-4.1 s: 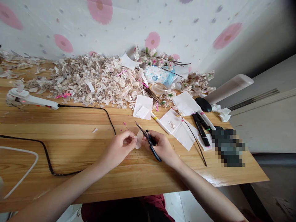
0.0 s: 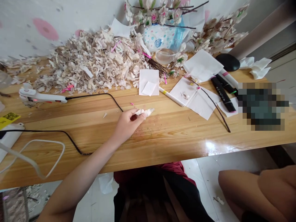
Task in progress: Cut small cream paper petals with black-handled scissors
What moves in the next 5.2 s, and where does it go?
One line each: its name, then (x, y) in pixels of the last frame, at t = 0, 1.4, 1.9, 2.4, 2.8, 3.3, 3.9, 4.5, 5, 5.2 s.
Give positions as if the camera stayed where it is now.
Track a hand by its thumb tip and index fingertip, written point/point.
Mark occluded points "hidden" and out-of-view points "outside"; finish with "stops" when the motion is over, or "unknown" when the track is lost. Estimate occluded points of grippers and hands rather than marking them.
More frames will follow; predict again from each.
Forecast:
black-handled scissors: hidden hidden (158, 96) (154, 112) (147, 125) (144, 125) (146, 123) (146, 121) stops
crumpled cream paper piece: (146, 113) (142, 109) (137, 110) (132, 105) (127, 103) (127, 105) (129, 106) (130, 106) (129, 105) (126, 105)
left hand: (146, 114)/(146, 118) (142, 109)/(142, 115) (142, 110)/(141, 112) (134, 103)/(132, 105) (131, 101)/(130, 106) (131, 101)/(132, 108) (134, 104)/(133, 109) (135, 104)/(134, 112) (134, 104)/(133, 108) (133, 104)/(132, 107)

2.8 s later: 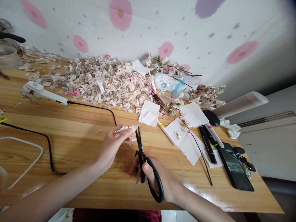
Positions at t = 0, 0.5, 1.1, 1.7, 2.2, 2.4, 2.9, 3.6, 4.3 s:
black-handled scissors: (142, 158) (140, 157) (142, 155) (143, 153) (144, 154) (145, 154) stops
crumpled cream paper piece: (130, 129) (129, 131) (132, 133) (132, 133) (131, 132) (129, 130) (127, 130) (127, 126) (130, 121)
left hand: (134, 129)/(131, 133) (134, 129)/(133, 134) (137, 133)/(134, 136) (137, 133)/(134, 140) (136, 133)/(134, 135) (136, 132)/(133, 134) (136, 133)/(133, 136) (137, 133)/(135, 133) (134, 129)/(132, 131)
right hand: (143, 164)/(134, 171) (140, 169)/(133, 173) (144, 169)/(131, 160) (145, 172)/(138, 169) (147, 172)/(144, 170) (148, 174)/(145, 171) (147, 176)/(148, 170) (146, 173)/(148, 170) (144, 172)/(152, 169)

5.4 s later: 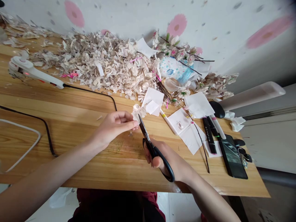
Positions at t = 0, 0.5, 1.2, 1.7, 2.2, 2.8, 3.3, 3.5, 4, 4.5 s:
black-handled scissors: (150, 143) (150, 143) (152, 143) (151, 143) (150, 144) (150, 146) (150, 145) (151, 145) (158, 128) (164, 125)
crumpled cream paper piece: (138, 112) (138, 114) (138, 114) (139, 116) (140, 119) (142, 125) (142, 125) (140, 121) stops
small cream paper petal: hidden hidden hidden hidden hidden hidden hidden (133, 126) (138, 136) (151, 132)
left hand: (141, 123)/(134, 124) (137, 126)/(135, 117) (137, 128)/(136, 130) (135, 124)/(133, 126) (136, 122)/(134, 124) (136, 128)/(136, 129) (136, 129)/(134, 128) (135, 128)/(133, 128) (142, 138)/(137, 136) (140, 137)/(139, 132)
right hand: (158, 164)/(150, 159) (155, 164)/(156, 160) (157, 158)/(158, 160) (150, 157)/(158, 159) (152, 161)/(153, 159) (151, 161)/(154, 160) (146, 157)/(155, 159) (146, 157)/(156, 159) (143, 137)/(143, 136) (152, 130)/(155, 133)

